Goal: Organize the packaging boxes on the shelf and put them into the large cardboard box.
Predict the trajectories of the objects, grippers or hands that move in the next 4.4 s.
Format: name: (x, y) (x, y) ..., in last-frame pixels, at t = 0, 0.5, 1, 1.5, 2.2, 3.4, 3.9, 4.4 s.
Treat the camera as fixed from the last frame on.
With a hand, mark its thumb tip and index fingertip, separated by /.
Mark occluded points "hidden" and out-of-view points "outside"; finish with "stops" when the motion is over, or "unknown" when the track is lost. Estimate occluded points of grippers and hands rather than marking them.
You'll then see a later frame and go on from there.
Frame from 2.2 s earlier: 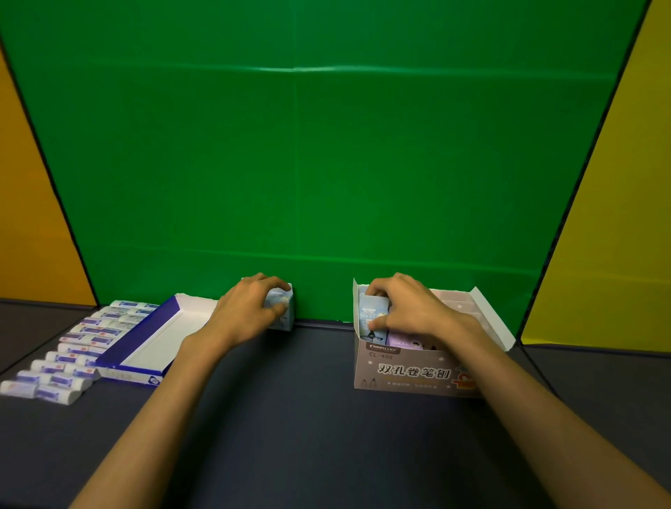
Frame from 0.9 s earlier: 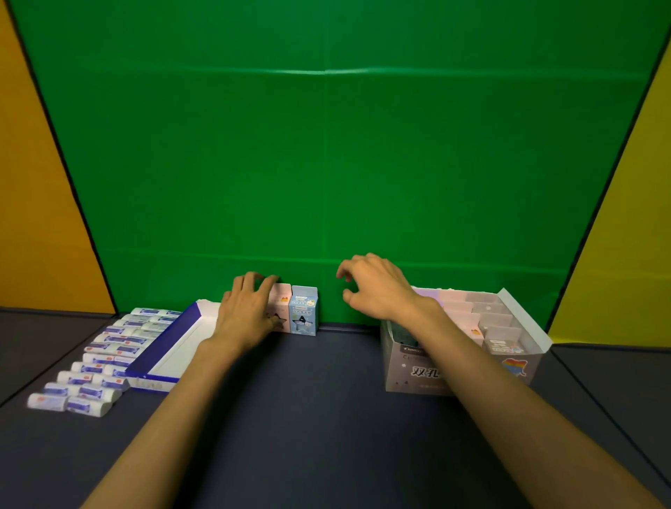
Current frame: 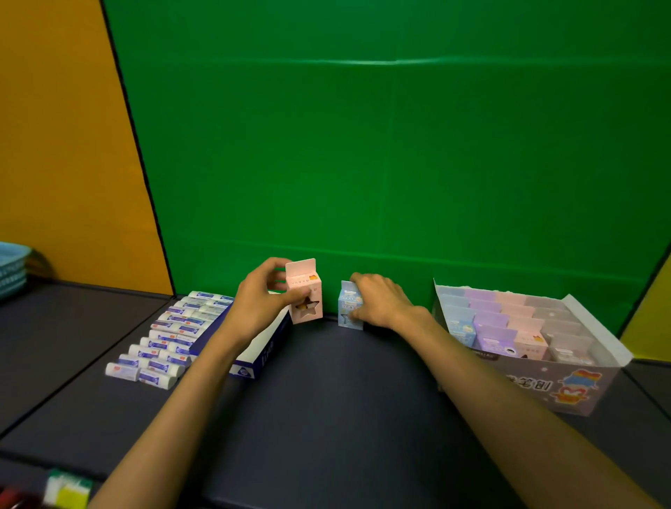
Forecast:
pink sharpener carton: (304, 293) (352, 251) (472, 263) (487, 284) (457, 249) (549, 322) (541, 330) (542, 344)
light blue sharpener carton: (351, 306) (401, 261) (549, 286) (560, 310) (488, 317) hidden hidden hidden
left hand: (306, 292)/(297, 272) (350, 244)/(338, 230) (466, 259)/(460, 232) (481, 277)/(483, 253) (454, 244)/(439, 220) (542, 318)/(537, 295) (536, 325)/(533, 297) (535, 352)/(543, 320)
right hand: (351, 314)/(356, 289) (399, 264)/(409, 246) (551, 286)/(556, 259) (565, 310)/(564, 285) (492, 323)/(495, 299) (592, 328)/(578, 314) (574, 341)/(567, 326) (577, 340)/(570, 328)

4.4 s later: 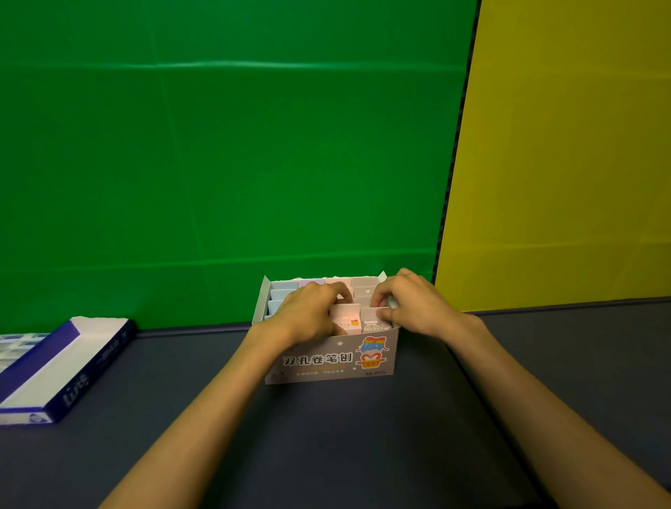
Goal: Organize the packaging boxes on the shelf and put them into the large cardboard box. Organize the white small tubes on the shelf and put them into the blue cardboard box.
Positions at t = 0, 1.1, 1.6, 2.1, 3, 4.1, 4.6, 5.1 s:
small white tube with blue label: hidden hidden hidden hidden hidden (7, 339) outside (71, 324)
small white tube with blue label: hidden hidden hidden hidden hidden (35, 342) (43, 306) (106, 336)
left hand: (342, 329)/(350, 299) (287, 305)/(275, 276) (69, 397)/(66, 351) outside outside outside/(10, 327) outside/(7, 308) (59, 319)/(75, 311)
right hand: (376, 311)/(371, 302) (327, 294)/(319, 280) (164, 358)/(156, 337) outside (19, 347)/(23, 333) (29, 335)/(43, 325) (42, 305)/(46, 303) (117, 332)/(112, 331)

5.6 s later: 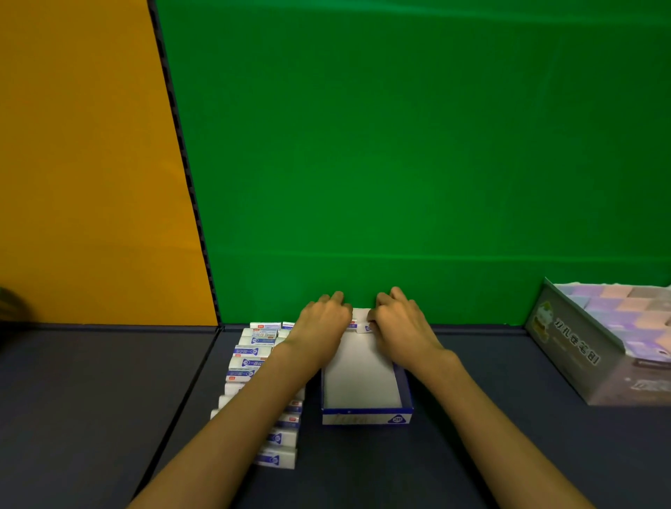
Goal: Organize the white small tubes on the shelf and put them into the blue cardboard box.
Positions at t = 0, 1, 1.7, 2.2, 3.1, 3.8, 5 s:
small white tube with blue label: hidden hidden hidden hidden hidden (262, 332) (348, 334)
small white tube with blue label: hidden hidden hidden hidden hidden (288, 335) (369, 334)
left hand: (323, 319)/(339, 309) (323, 318)/(337, 304) (324, 311)/(336, 308) (321, 313)/(329, 310) (262, 321)/(263, 309) (257, 334)/(258, 329) (328, 327)/(342, 326)
right hand: (379, 321)/(373, 320) (373, 323)/(374, 322) (385, 317)/(378, 317) (385, 320)/(377, 316) (317, 313)/(311, 312) (292, 330)/(293, 325) (379, 325)/(369, 321)

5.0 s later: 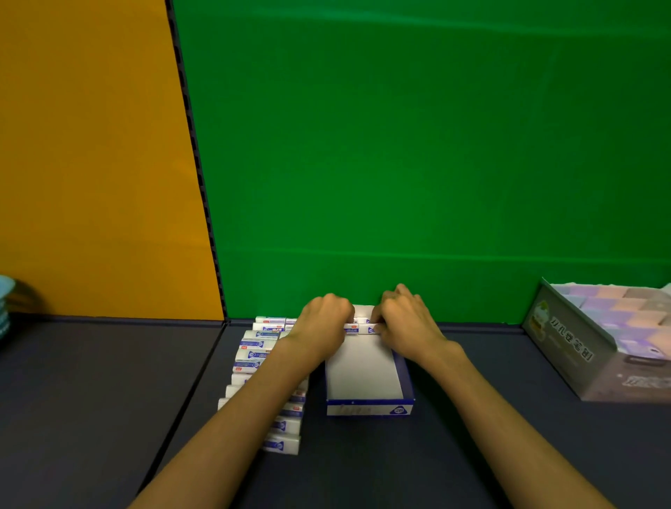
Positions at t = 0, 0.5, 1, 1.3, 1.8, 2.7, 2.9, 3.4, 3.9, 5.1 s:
small white tube with blue label: hidden hidden hidden hidden hidden (271, 326) (276, 317) (328, 316) (339, 318) (352, 339)
small white tube with blue label: hidden hidden hidden hidden hidden (298, 333) (308, 329) (351, 349) (367, 350) (374, 340)
left hand: (331, 323)/(344, 321) (332, 318)/(340, 318) (330, 314)/(341, 312) (344, 327)/(351, 318) (269, 327)/(270, 319) (258, 324)/(263, 315) (266, 314)/(272, 311) (321, 312)/(325, 310) (336, 318)/(338, 310) (334, 332)/(340, 330)
right hand: (380, 321)/(371, 318) (378, 322)/(370, 317) (383, 320)/(375, 317) (378, 319)/(370, 316) (307, 318)/(304, 315) (300, 343)/(294, 320) (307, 338)/(299, 320) (361, 339)/(345, 330) (364, 350)/(361, 338) (390, 329)/(373, 329)

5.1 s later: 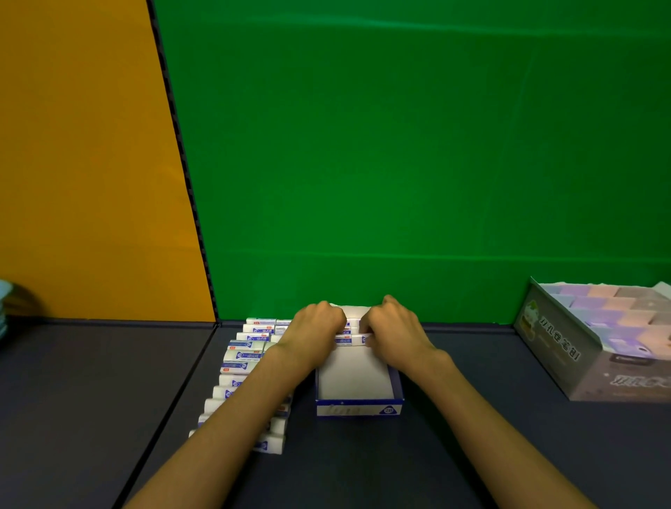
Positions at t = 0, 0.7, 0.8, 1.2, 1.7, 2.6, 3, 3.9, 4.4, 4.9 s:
small white tube with blue label: hidden hidden hidden hidden (248, 346) (260, 325) (285, 313) (330, 316) (335, 332) (342, 347)
small white tube with blue label: hidden hidden hidden (282, 343) (275, 348) (298, 327) (351, 338) (375, 331) (365, 339) (366, 347)
left hand: (323, 332)/(330, 331) (324, 331)/(331, 331) (335, 329)/(339, 315) (258, 328)/(259, 322) (243, 342)/(241, 347) (266, 335)/(272, 315) (306, 331)/(301, 310) (337, 326)/(334, 305) (343, 338)/(342, 319) (345, 351)/(341, 337)
right hand: (379, 329)/(363, 330) (362, 333)/(359, 323) (358, 328)/(355, 317) (301, 323)/(298, 320) (280, 341)/(282, 340) (303, 325)/(300, 320) (354, 335)/(349, 328) (374, 340)/(367, 323) (367, 350)/(361, 335) (377, 348)/(367, 347)

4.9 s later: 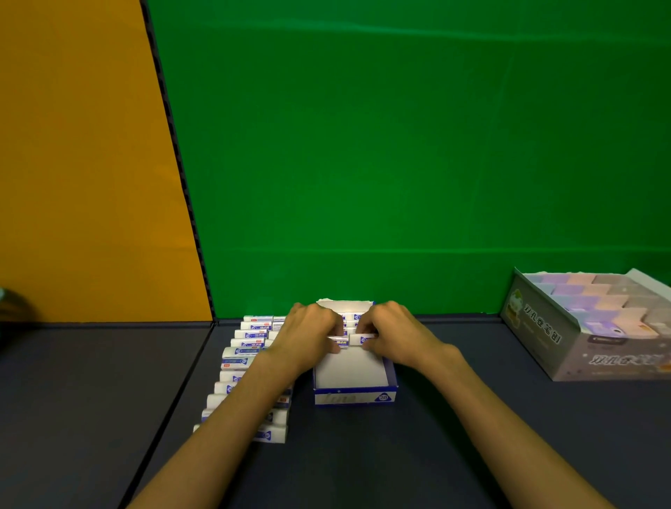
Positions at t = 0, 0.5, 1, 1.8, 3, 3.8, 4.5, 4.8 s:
small white tube with blue label: hidden hidden hidden hidden (248, 331) (308, 314) (340, 340) (339, 348)
small white tube with blue label: hidden hidden hidden hidden (277, 347) (341, 325) (362, 349) (361, 348)
left hand: (341, 344)/(337, 330) (328, 337)/(336, 331) (326, 334)/(336, 329) (283, 324)/(283, 313) (241, 328)/(251, 319) (303, 314)/(309, 308) (322, 333)/(330, 336) (322, 335)/(328, 340)
right hand: (373, 340)/(362, 340) (363, 340)/(359, 338) (369, 336)/(360, 334) (327, 314)/(323, 315) (280, 347)/(275, 332) (336, 331)/(331, 318) (371, 345)/(365, 342) (372, 340)/(362, 339)

